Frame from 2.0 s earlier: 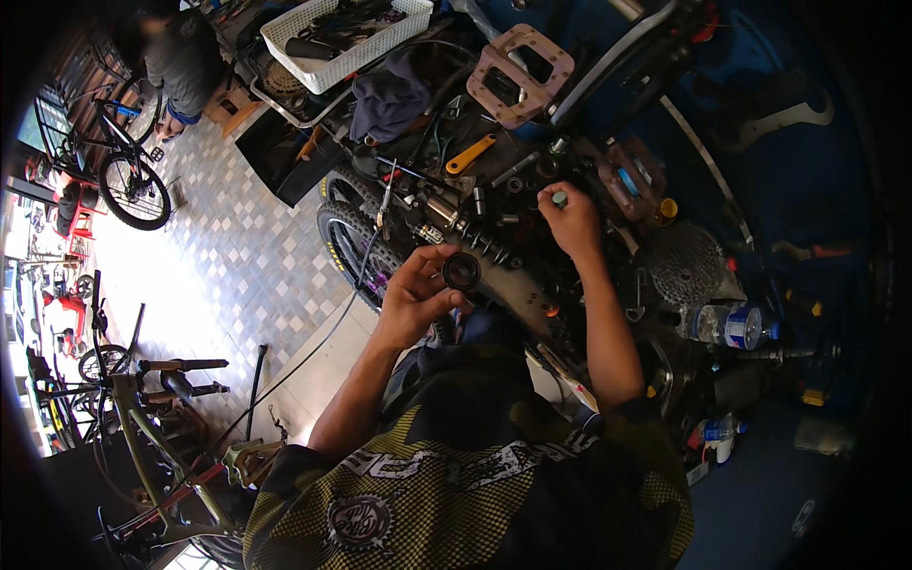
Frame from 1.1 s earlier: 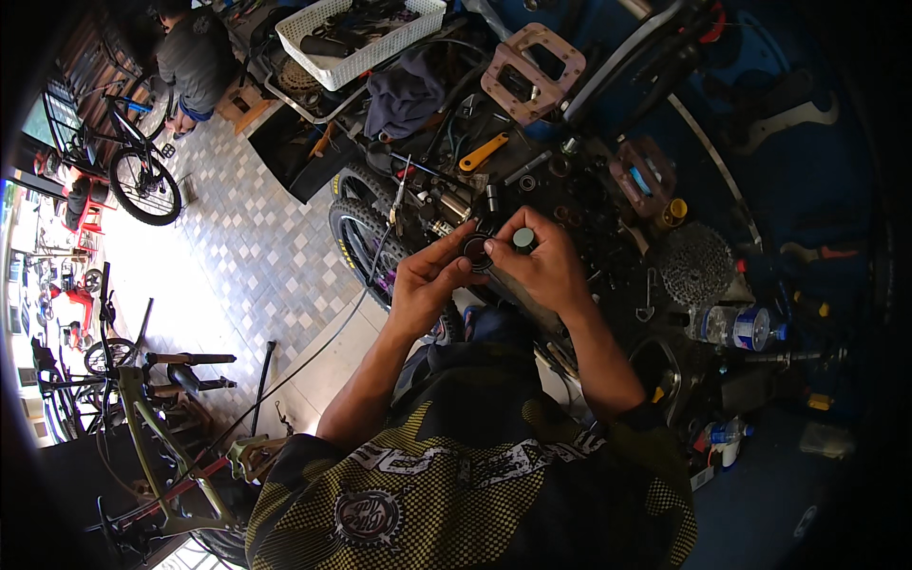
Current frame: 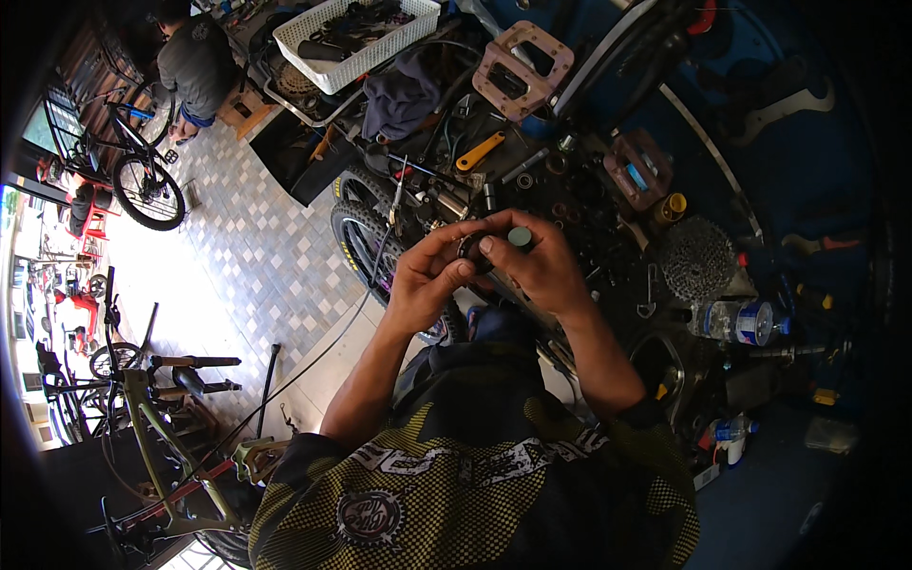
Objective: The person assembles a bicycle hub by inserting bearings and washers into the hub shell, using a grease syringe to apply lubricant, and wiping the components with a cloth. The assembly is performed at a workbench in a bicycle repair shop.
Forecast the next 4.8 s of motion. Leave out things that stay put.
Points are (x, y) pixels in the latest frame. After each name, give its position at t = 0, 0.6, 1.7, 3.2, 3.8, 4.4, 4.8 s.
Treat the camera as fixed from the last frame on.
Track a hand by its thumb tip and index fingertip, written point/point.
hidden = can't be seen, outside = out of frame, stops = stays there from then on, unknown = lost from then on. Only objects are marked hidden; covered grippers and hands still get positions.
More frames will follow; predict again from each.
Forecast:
teal grease syringe: (520, 238) (520, 233) (494, 245) (506, 251) (549, 209) hidden hidden
small black bearing housing: (476, 249) (482, 242) (457, 242) (467, 266) (534, 206) hidden hidden
left hand: (466, 262)/(478, 222) (475, 261)/(474, 217) (420, 193)/(454, 221) (439, 223)/(462, 247) (453, 237)/(471, 249) (431, 248)/(444, 254) (438, 249)/(448, 251)
right hand: (483, 246)/(479, 234) (480, 241)/(474, 228) (453, 261)/(462, 220) (474, 257)/(473, 250) (528, 218)/(541, 192) (588, 183)/(586, 166) (585, 184)/(587, 173)

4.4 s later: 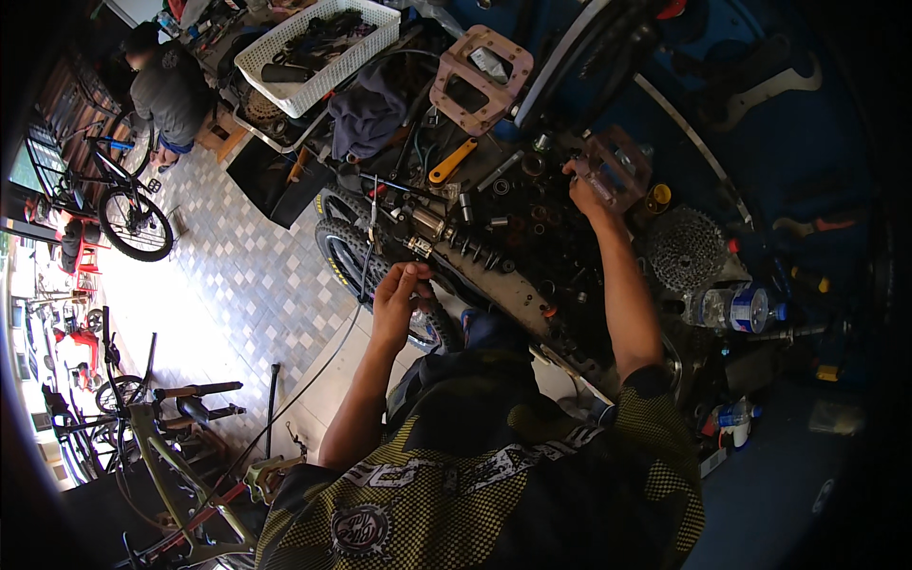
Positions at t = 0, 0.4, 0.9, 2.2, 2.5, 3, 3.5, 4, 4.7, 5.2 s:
teal grease syringe: hidden hidden hidden (523, 290) (524, 288) (491, 299) (517, 308) (617, 240) hidden hidden
small black bearing housing: hidden hidden (482, 261) (461, 281) (466, 286) (469, 299) (464, 289) (434, 309) (434, 306) (445, 289)
left hand: (408, 267)/(423, 271) (415, 268)/(426, 269) (476, 288)/(475, 236) (477, 308)/(449, 262) (474, 317)/(462, 261) (472, 327)/(473, 276) (468, 316)/(472, 270) (429, 331)/(449, 289) (431, 329)/(433, 282) (435, 308)/(440, 263)
right hand: (565, 178)/(561, 161) (561, 180)/(562, 169) (503, 250)/(487, 255) (588, 243)/(560, 221) (597, 243)/(563, 225) (558, 255)/(526, 244) (584, 268)/(559, 257) (591, 232)/(590, 218) (552, 245)/(556, 239) (479, 304)/(471, 293)

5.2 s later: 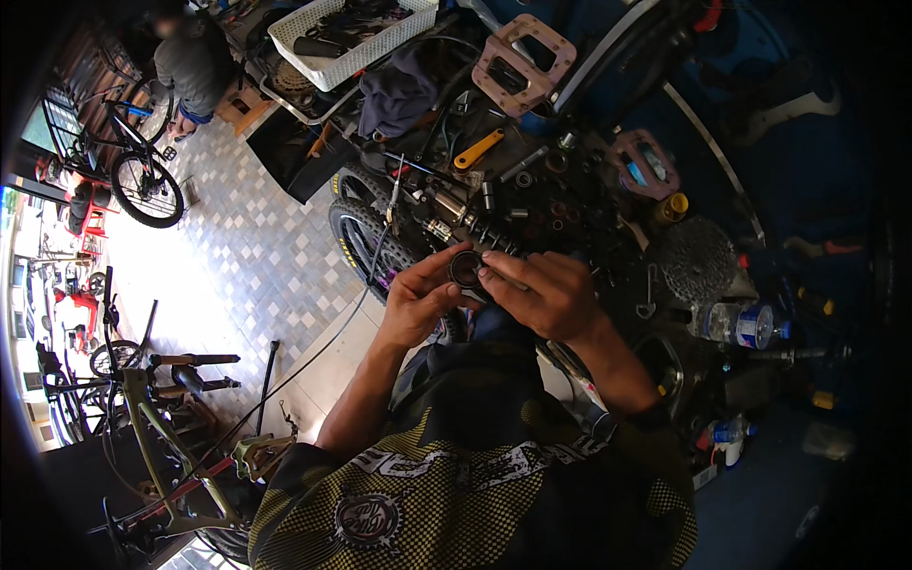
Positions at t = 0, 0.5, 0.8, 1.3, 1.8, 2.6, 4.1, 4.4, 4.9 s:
teal grease syringe: hidden hidden hidden hidden (503, 272) (499, 257) (523, 269) (560, 221) (555, 225)
small black bearing housing: (467, 269) (463, 268) (460, 264) (462, 260) (450, 273) (461, 279) (480, 274) (532, 222) hidden
left hand: (454, 287)/(464, 244) (454, 281)/(460, 238) (453, 277)/(458, 234) (457, 275)/(461, 236) (444, 250)/(452, 246) (432, 238)/(461, 259) (467, 231)/(489, 250) (473, 233)/(491, 246) (460, 262)/(469, 268)
right hand: (500, 288)/(494, 275) (487, 290)/(483, 281) (487, 291)/(484, 280) (484, 282)/(477, 262) (461, 294)/(463, 249) (457, 277)/(472, 260) (490, 273)/(486, 252) (539, 218)/(539, 205) (579, 170)/(582, 162)

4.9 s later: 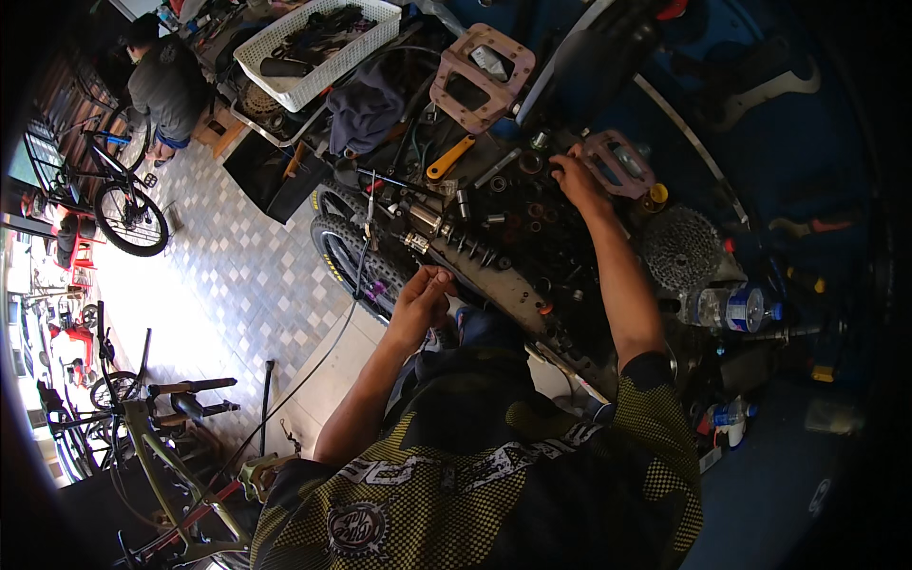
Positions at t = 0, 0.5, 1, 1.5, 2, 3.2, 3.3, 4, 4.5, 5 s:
teal grease syringe: (531, 228) (524, 233) (518, 238) (489, 238) (521, 238) (540, 217) (541, 221) (538, 230) (531, 230) (527, 224)
black rocker link with bearings: hidden hidden (484, 246) (426, 242) (426, 251) (441, 256) (442, 257) (453, 263) (458, 273) (462, 281)
left hand: (439, 273)/(448, 279) (439, 271)/(449, 280) (468, 286)/(458, 231) (426, 276)/(431, 223) (410, 270)/(428, 233) (408, 247)/(431, 288) (408, 247)/(430, 289) (417, 251)/(435, 290) (421, 254)/(448, 287) (426, 258)/(443, 294)
right hand: (553, 169)/(555, 160) (587, 166)/(593, 156) (490, 243)/(488, 242) (452, 244)/(459, 238) (516, 213)/(510, 170) (576, 176)/(541, 159) (576, 178)/(541, 164) (570, 183)/(535, 172) (563, 181)/(528, 173) (551, 177)/(516, 168)

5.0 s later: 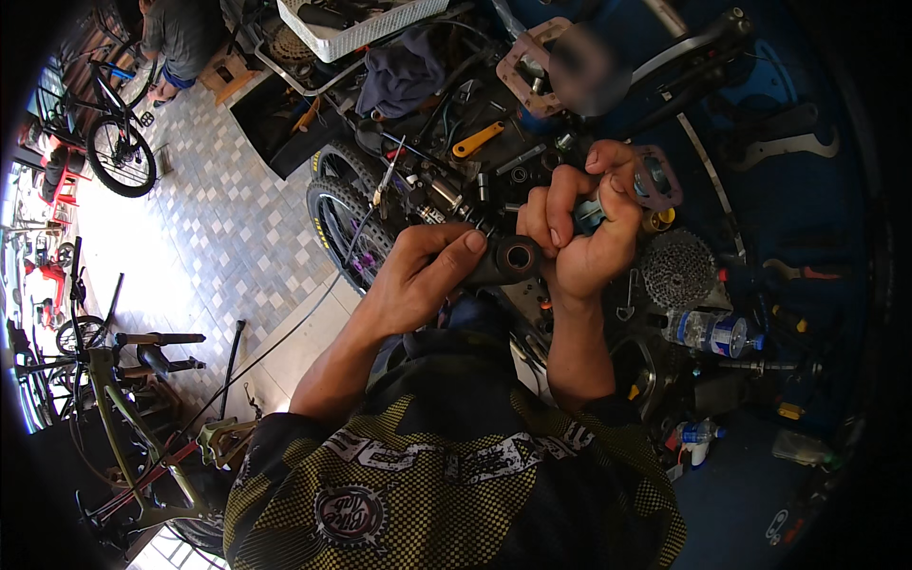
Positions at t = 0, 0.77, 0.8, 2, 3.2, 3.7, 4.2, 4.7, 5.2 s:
teal grease syringe: (587, 215) (574, 221) (574, 221) (574, 221) (624, 230) (605, 232) (554, 214) (539, 214) (563, 211)
black rocker link with bearings: (503, 261) (499, 273) (499, 273) (499, 272) (472, 255) (419, 249) (447, 278) (456, 277) (462, 273)
red bearing seal ring: hidden hidden hidden hidden hidden (552, 223) (546, 217) (540, 211) (535, 206)
left hand: (475, 231)/(476, 272) (470, 239)/(466, 273) (469, 239)/(467, 270) (467, 240)/(477, 262) (441, 224)/(464, 255) (407, 268)/(414, 219) (448, 325)/(443, 242) (461, 323)/(452, 242) (464, 316)/(455, 241)
right hand: (616, 177)/(588, 161) (602, 174)/(571, 166) (601, 174)/(570, 166) (602, 174)/(574, 172) (676, 198)/(631, 168) (586, 222)/(581, 215) (539, 211)/(542, 204) (529, 214)/(534, 206) (539, 206)/(542, 205)

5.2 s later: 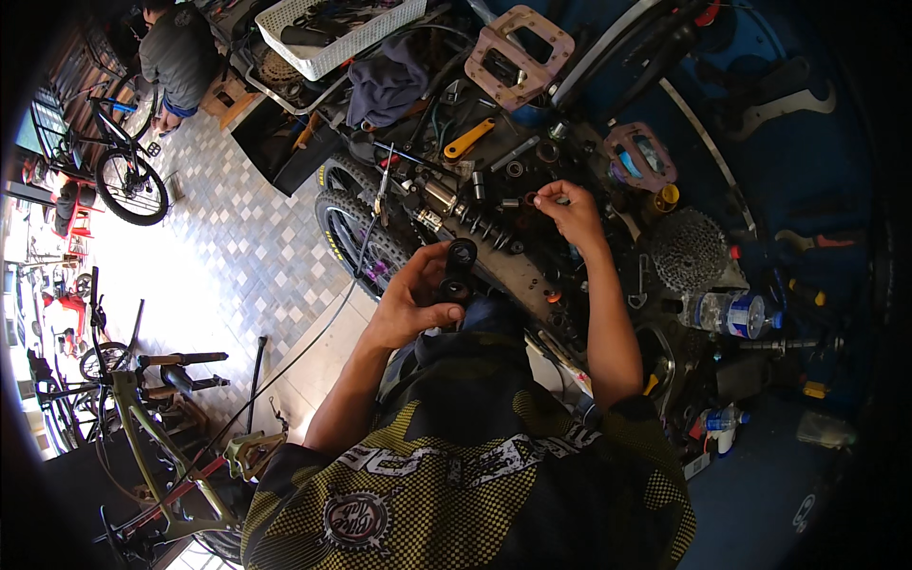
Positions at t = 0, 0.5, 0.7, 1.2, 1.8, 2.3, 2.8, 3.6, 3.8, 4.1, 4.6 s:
teal grease syringe: (561, 201) (530, 259) (525, 258) (526, 264) (524, 274) (521, 266) (542, 269) (553, 265) (541, 261) (530, 263) (563, 228)
black rocker link with bearings: (457, 272) (475, 272) (474, 273) (471, 284) (476, 291) (485, 290) (481, 280) (481, 275) (496, 255) (492, 277) (468, 260)
red bearing seal ring: (533, 199) (480, 250) (478, 251) (476, 260) (479, 270) (486, 269) (481, 259) hidden hidden hidden hidden
left hand: (461, 315)/(450, 241) (481, 322)/(470, 240) (482, 329)/(467, 240) (466, 280)/(470, 253) (471, 281)/(469, 273) (475, 283)/(468, 269) (473, 285)/(472, 253) (463, 264)/(454, 230) (491, 291)/(475, 222) (481, 304)/(490, 239) (450, 241)/(488, 254)
right hand: (536, 199)/(540, 197) (494, 258)/(500, 239) (490, 258)/(493, 230) (484, 267)/(488, 256) (484, 273)/(493, 268) (479, 270)/(493, 263) (495, 284)/(497, 254) (514, 277)/(511, 244) (502, 276)/(497, 238) (492, 282)/(482, 236) (565, 204)/(574, 143)

